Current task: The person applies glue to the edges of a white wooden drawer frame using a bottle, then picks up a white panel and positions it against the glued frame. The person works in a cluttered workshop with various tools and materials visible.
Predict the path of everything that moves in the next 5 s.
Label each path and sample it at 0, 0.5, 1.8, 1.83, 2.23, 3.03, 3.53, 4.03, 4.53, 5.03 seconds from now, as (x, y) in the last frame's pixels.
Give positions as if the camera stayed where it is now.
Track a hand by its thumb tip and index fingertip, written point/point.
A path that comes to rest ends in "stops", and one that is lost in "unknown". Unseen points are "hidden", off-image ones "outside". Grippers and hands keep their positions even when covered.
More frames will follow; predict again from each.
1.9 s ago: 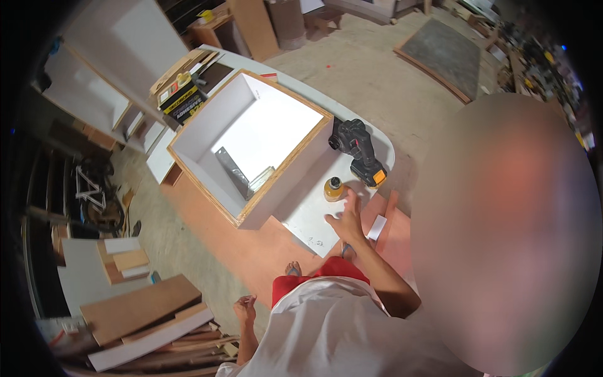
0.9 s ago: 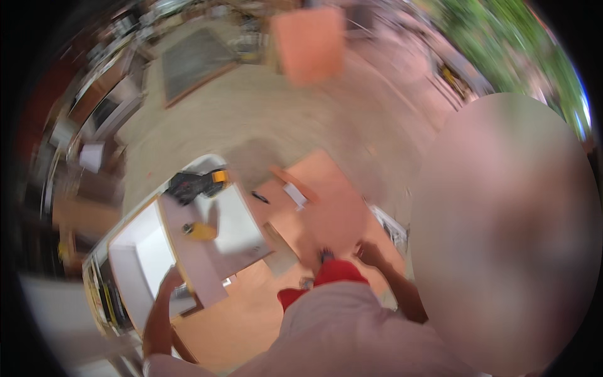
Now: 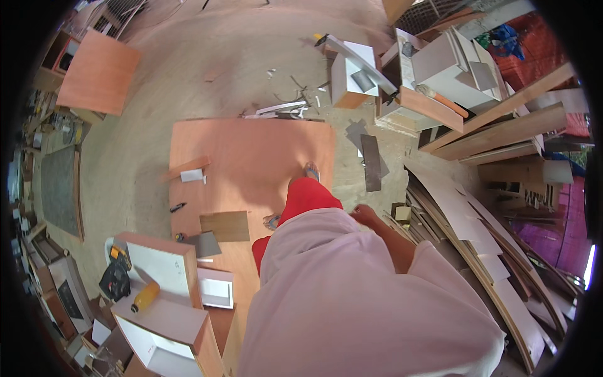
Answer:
long aluminum saw fence: (358, 64) (358, 64) (362, 63) (361, 59) (392, 46) (410, 61) stops
dark gray sanding block: (363, 80) (363, 80) (363, 80) (363, 80) (363, 80) (363, 80) (363, 80) (363, 85) (412, 111) (420, 111)
right hand: (350, 217)/(356, 213) (343, 152)/(347, 152) (369, 80)/(372, 76) (368, 76)/(372, 72) (396, 67)/(401, 67) (408, 68)/(417, 70) (394, 63)/(404, 63) (357, 97)/(365, 82) (412, 121)/(411, 110) (370, 83)/(374, 87)

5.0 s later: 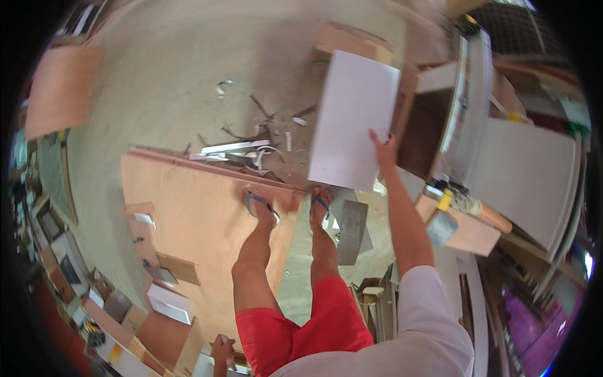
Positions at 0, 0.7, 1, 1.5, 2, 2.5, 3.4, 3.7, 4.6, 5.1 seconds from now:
metal try square: (236, 357) (282, 374) outside (287, 369) (162, 299) (157, 288) (146, 262) (149, 265) (152, 253) (165, 262)
white rectangular panel: (353, 121) (308, 119) (276, 169) (194, 276) (149, 301) (153, 279) (169, 237) stops
left hand: (234, 343)/(230, 344) (281, 357)/(279, 359) (316, 361)/(315, 363) (274, 359)/(274, 360) (149, 281)/(152, 274) (151, 266)/(154, 269) (149, 227)/(150, 234) (152, 230)/(151, 234) (154, 227)/(152, 228) (158, 229)/(156, 233)
right hand: (366, 135)/(377, 135) (344, 120)/(346, 113) (326, 141)/(329, 131) (247, 273)/(253, 263) (186, 284)/(191, 279) (188, 272)/(193, 264) (199, 226)/(204, 204) (192, 217)/(194, 189) (249, 246)/(263, 236) (212, 230)/(210, 202)

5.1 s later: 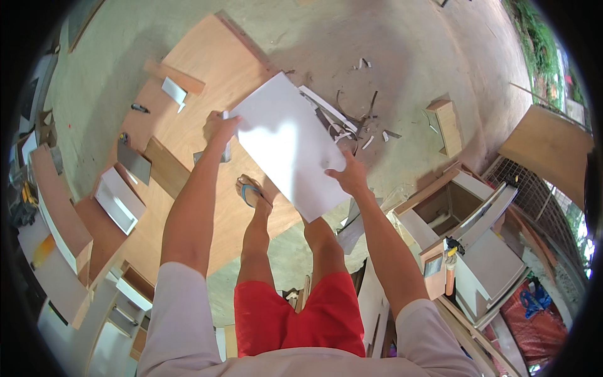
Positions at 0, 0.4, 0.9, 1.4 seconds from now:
metal try square: (209, 156) (214, 153) (148, 159) (335, 95)
white rectangular panel: (289, 146) (293, 146) (295, 145) (284, 99)
left hand: (239, 116)/(224, 116) (231, 117)/(218, 121) (197, 156)/(185, 152) (347, 107)/(330, 78)
right hand: (328, 171)/(344, 150) (326, 172)/(338, 157) (323, 171)/(342, 156) (306, 144)/(327, 104)

